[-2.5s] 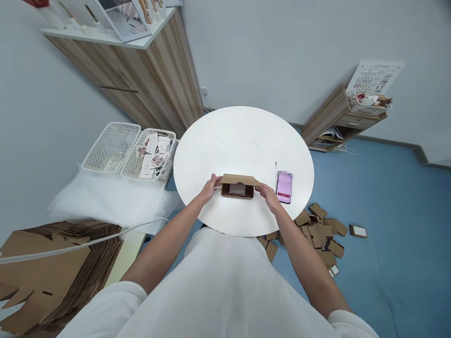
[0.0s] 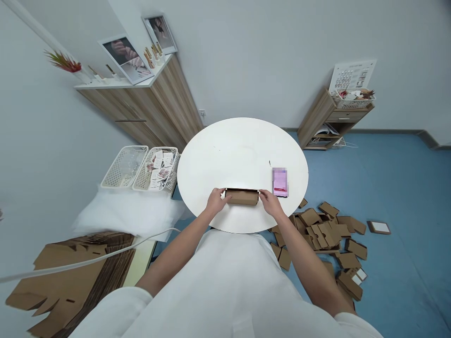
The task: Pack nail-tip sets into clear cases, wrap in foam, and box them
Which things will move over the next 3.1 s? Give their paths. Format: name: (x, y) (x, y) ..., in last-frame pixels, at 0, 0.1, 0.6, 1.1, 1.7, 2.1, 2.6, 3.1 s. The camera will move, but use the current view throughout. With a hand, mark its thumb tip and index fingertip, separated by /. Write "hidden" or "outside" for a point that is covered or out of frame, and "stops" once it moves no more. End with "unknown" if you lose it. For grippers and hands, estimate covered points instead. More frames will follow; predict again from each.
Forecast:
left hand: (230, 196)/(227, 193) (230, 195)/(226, 194) (229, 197)/(228, 190) (230, 199)/(227, 190) (225, 196)/(223, 193) (226, 199)/(225, 192) (224, 205)/(221, 196) (226, 202)/(222, 195)
right hand: (259, 195)/(257, 191) (260, 194)/(257, 193) (260, 195)/(256, 195) (259, 197)/(255, 190) (256, 198)/(256, 193) (256, 200)/(255, 193) (250, 205)/(252, 197) (249, 201)/(254, 197)

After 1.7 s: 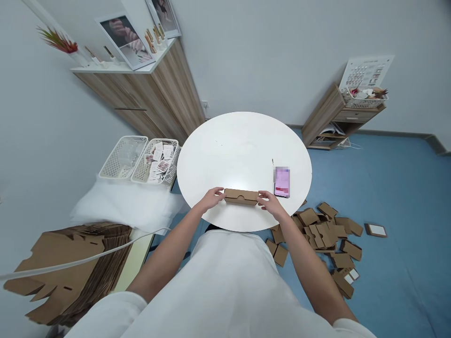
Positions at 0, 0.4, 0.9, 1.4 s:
right hand: (258, 198)/(258, 192) (258, 200)/(257, 192) (251, 204)/(254, 196) (250, 199)/(256, 196)

